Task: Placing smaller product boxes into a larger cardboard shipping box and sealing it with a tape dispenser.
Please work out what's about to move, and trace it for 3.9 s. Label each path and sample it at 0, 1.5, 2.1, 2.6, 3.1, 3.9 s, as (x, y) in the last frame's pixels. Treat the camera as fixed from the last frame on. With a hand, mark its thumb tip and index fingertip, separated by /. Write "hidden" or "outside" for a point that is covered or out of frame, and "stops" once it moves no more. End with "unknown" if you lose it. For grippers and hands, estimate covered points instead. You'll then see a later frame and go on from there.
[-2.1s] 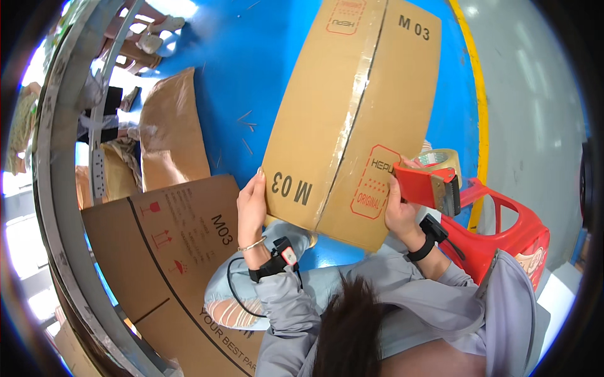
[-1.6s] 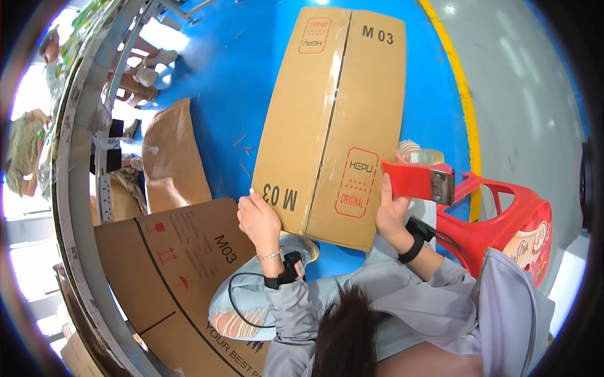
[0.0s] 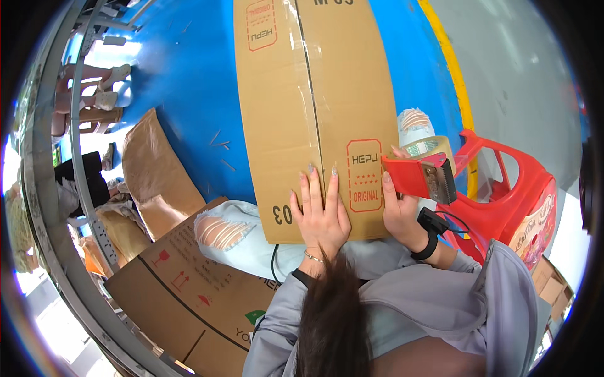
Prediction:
HEPU M03 cardboard shipping box: (316, 113) (313, 100) stops
red tape dispenser with clear tape roll: (421, 172) (360, 203) (328, 239) (361, 236) (357, 224) (346, 214)
left hand: (335, 200)/(329, 175) (124, 252)/(119, 223) (288, 324)/(264, 306) (332, 276)/(334, 251) (328, 241)/(323, 240) (231, 228)/(232, 222)
right hand: (386, 176)/(393, 154) (360, 250)/(346, 220) (352, 276)/(337, 259) (378, 266)/(381, 250) (378, 250)/(376, 238) (359, 256)/(359, 239)

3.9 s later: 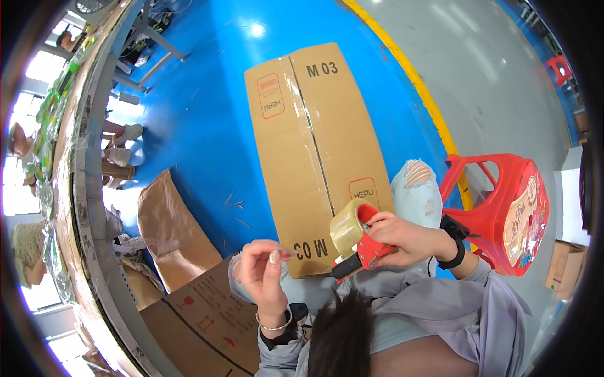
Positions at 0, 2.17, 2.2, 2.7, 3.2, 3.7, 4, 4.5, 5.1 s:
red tape dispenser with clear tape roll: (358, 238) (335, 292) (335, 293) (339, 296) (334, 291) (337, 290) (337, 290) (337, 292) (337, 302)
left hand: (272, 253)/(271, 250) (301, 122)/(292, 124) (301, 125)/(292, 126) (312, 138)/(300, 137) (307, 127)/(295, 129) (310, 131)/(299, 131) (310, 134)/(296, 131) (327, 144)/(332, 116) (372, 232)/(384, 202)
right hand: (375, 270)/(371, 255) (335, 321)/(333, 308) (335, 321)/(333, 309) (339, 317)/(337, 309) (334, 318)/(330, 307) (336, 315)/(333, 306) (337, 315)/(333, 305) (339, 317)/(335, 306) (338, 316)/(332, 315)

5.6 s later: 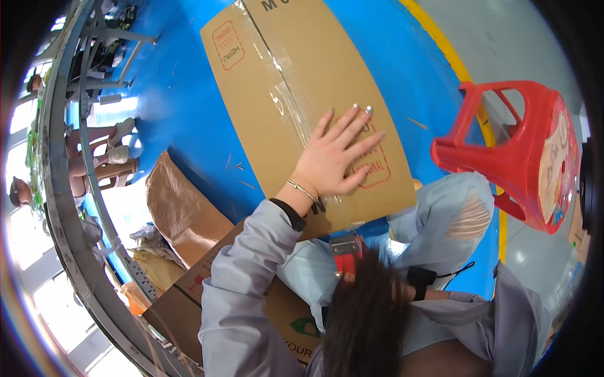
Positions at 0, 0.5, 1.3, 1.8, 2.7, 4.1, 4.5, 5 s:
red tape dispenser with clear tape roll: (346, 255) (342, 249) (346, 250) (349, 259) (354, 247) (429, 204) (431, 211) (428, 218)
left hand: (367, 167)/(381, 134) (353, 155)/(365, 132) (353, 170)/(358, 137) (347, 167)/(351, 134) (357, 163)/(359, 131) (376, 196)/(354, 198) (369, 191)/(381, 181) (384, 241)/(378, 237)
right hand: (354, 260)/(342, 260) (335, 267)/(339, 263) (342, 269)/(341, 266) (344, 278)/(347, 276) (353, 233)/(347, 248) (438, 199)/(420, 195) (441, 207)/(423, 197) (432, 217)/(417, 212)

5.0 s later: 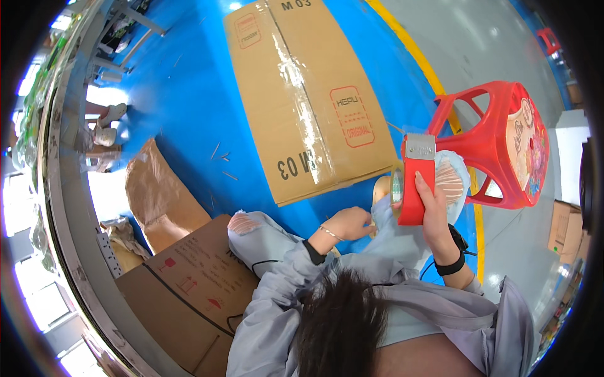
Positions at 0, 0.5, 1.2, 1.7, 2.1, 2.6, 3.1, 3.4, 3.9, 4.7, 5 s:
red tape dispenser with clear tape roll: (413, 179) (414, 178) (396, 215) (420, 240) (395, 222) (473, 152) (475, 152) (462, 151) (461, 148) (450, 145) (453, 144)
left hand: (367, 229)/(361, 227) (367, 188)/(362, 184) (364, 204)/(369, 190) (396, 232)/(397, 230) (349, 223)/(350, 227) (206, 236)/(218, 240) (197, 223)/(208, 232) (199, 216)/(209, 226) (204, 209)/(214, 218) (267, 193)/(271, 198) (282, 197)/(282, 196)
right hand: (418, 174)/(403, 177) (419, 171)/(404, 176) (403, 246)/(409, 234) (426, 272)/(440, 257) (413, 241)/(423, 226) (479, 163)/(485, 156) (476, 153)/(485, 145) (461, 157)/(475, 154) (459, 155)/(473, 152) (450, 151)/(469, 147) (450, 152)/(467, 146)

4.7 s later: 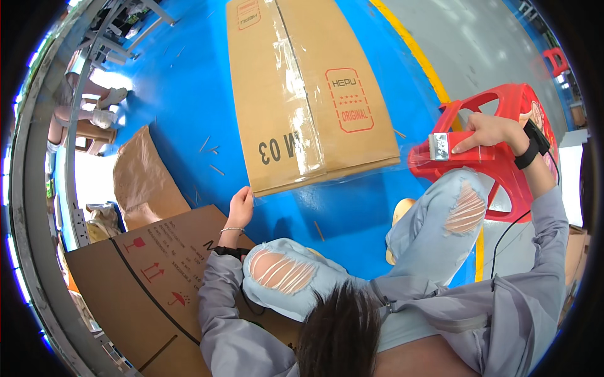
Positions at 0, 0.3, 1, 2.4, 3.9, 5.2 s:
red tape dispenser with clear tape roll: (457, 146) (460, 145) (452, 147) (449, 150) (410, 162) (355, 50)
left hand: (253, 189)/(257, 195) (268, 195)/(269, 194) (267, 182)/(273, 194) (356, 158)/(359, 122) (358, 158)/(360, 124) (342, 131)/(354, 116)
right hand: (457, 151)/(477, 150) (457, 153)/(476, 148) (451, 154)/(471, 149) (446, 155)/(459, 155) (389, 168)/(414, 165) (354, 67)/(374, 62)

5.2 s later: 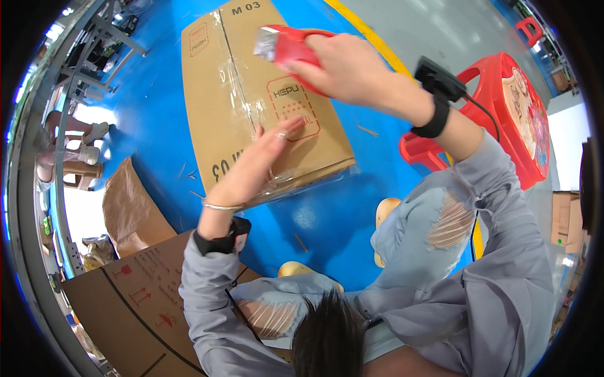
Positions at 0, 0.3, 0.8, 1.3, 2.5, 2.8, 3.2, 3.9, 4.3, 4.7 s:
red tape dispenser with clear tape roll: (294, 52) (237, 91) (249, 91) stops
left hand: (285, 138)/(302, 120) (174, 179)/(193, 162) (192, 179)/(225, 186) (204, 189)/(233, 189) (176, 200)/(194, 195) (168, 203)/(187, 194) (181, 207)/(184, 195) (215, 214)/(221, 217) (220, 219)/(224, 219) (220, 218)/(219, 217)
right hand: (293, 69)/(318, 60) (244, 120)/(250, 94) (365, 97)/(363, 113) (355, 125)/(351, 151) (356, 117)/(334, 136) (352, 118)/(333, 134) (364, 113)/(363, 128) (363, 169)/(368, 170) (363, 170)/(369, 170) (364, 170)/(372, 166)

